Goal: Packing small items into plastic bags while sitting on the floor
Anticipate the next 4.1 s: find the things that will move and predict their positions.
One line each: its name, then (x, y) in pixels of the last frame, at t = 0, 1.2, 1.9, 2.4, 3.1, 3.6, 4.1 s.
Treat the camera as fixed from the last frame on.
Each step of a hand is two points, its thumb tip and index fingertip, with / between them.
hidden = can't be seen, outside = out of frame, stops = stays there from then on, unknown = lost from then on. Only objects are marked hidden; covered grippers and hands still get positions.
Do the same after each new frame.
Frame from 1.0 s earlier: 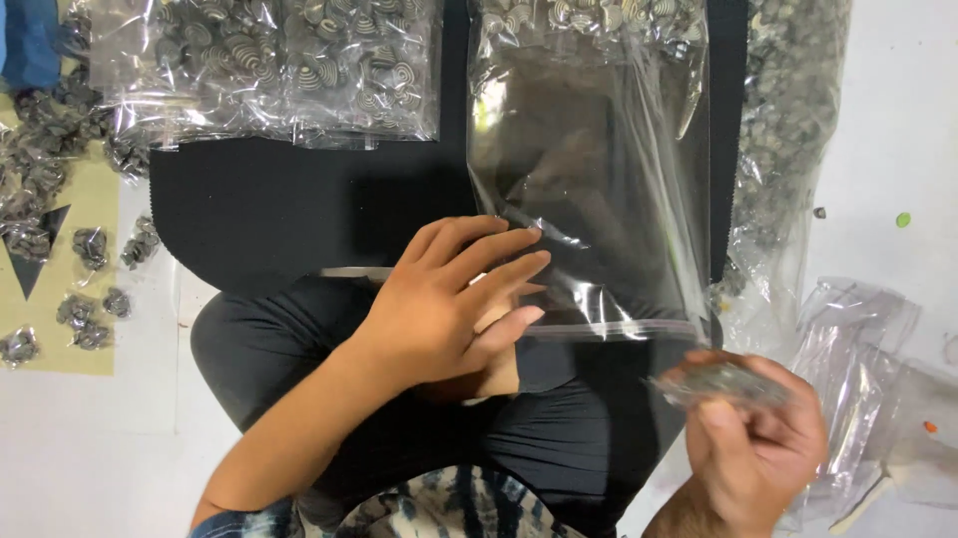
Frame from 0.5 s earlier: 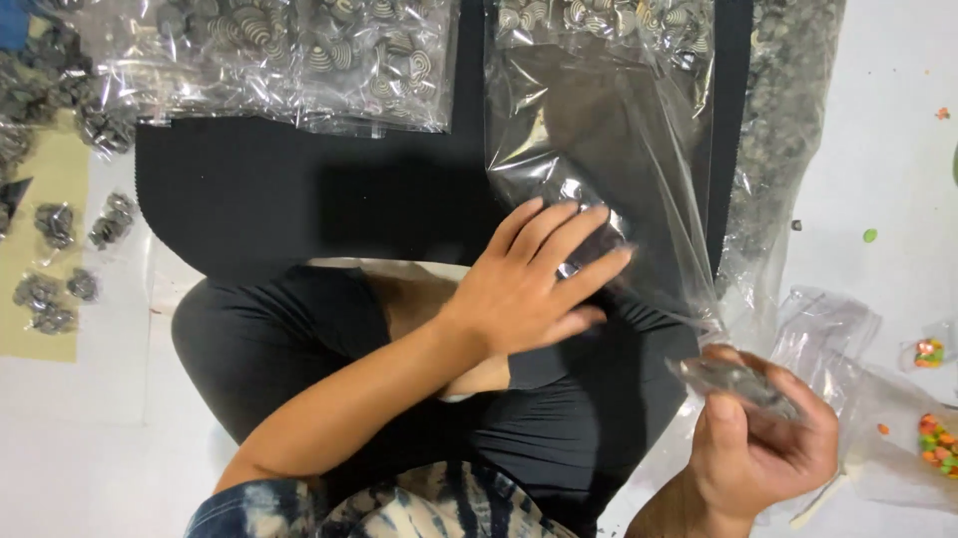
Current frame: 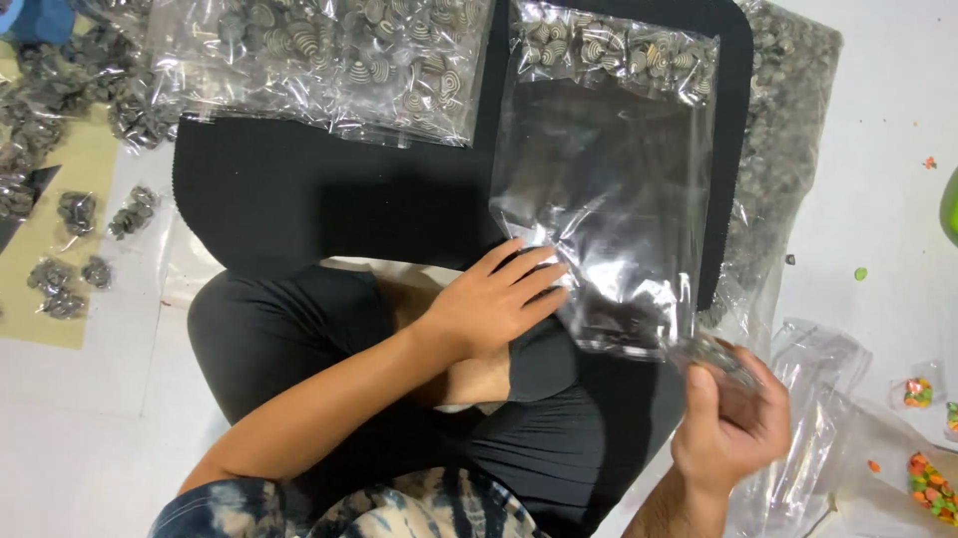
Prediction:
large clear plastic bag with one row of snack packets: (606, 182) (596, 192) (607, 188) (605, 182) (634, 185) (640, 185) (661, 183)
small packet of striped snacks: (718, 360) (654, 305) (704, 270) (677, 42) (672, 221) (652, 328) (648, 324)
left hand: (537, 307)/(557, 286) (507, 296)/(520, 296) (506, 307)/(513, 304) (499, 321)/(515, 316) (572, 326)/(570, 300) (562, 291)/(571, 289) (590, 283)/(613, 267)
right hand: (698, 371)/(739, 356) (652, 316)/(683, 292) (693, 288)/(725, 260) (670, 61)/(684, 29) (672, 221)/(705, 200) (642, 324)/(666, 316) (643, 325)/(633, 323)

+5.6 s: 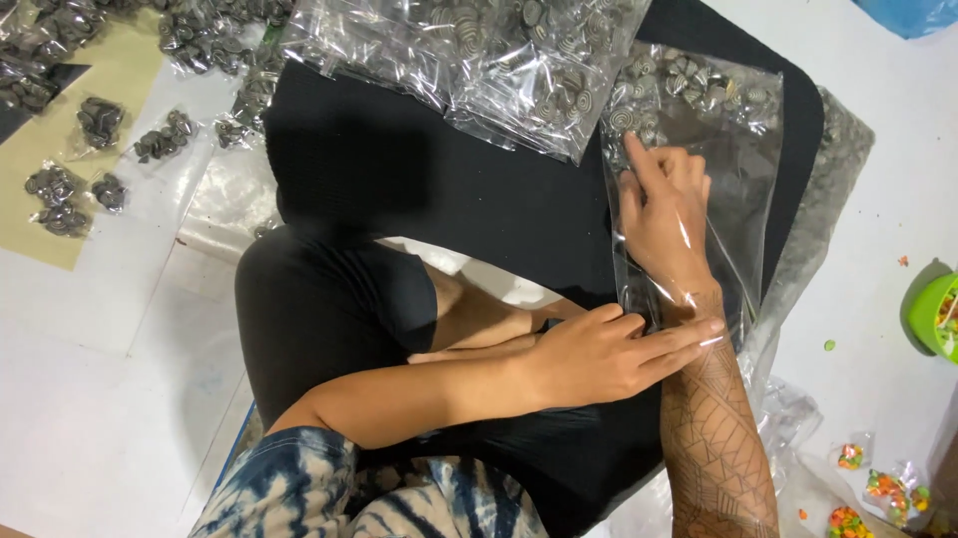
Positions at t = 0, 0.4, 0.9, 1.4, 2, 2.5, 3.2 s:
large clear plastic bag with one row of snack packets: (695, 187) (701, 185) (715, 203) (718, 206) (718, 237) (695, 236) (673, 255)
left hand: (667, 353)/(711, 336) (670, 352)/(715, 339) (675, 357)/(725, 334) (657, 360)/(714, 342) (742, 285)/(759, 216) (705, 242)/(669, 154) (678, 234)/(666, 155)
right hand: (629, 176)/(624, 138) (636, 171)/(627, 145) (643, 193)/(632, 158) (639, 196)/(658, 151) (622, 210)/(636, 152) (636, 258)/(647, 206) (581, 352)/(643, 311)

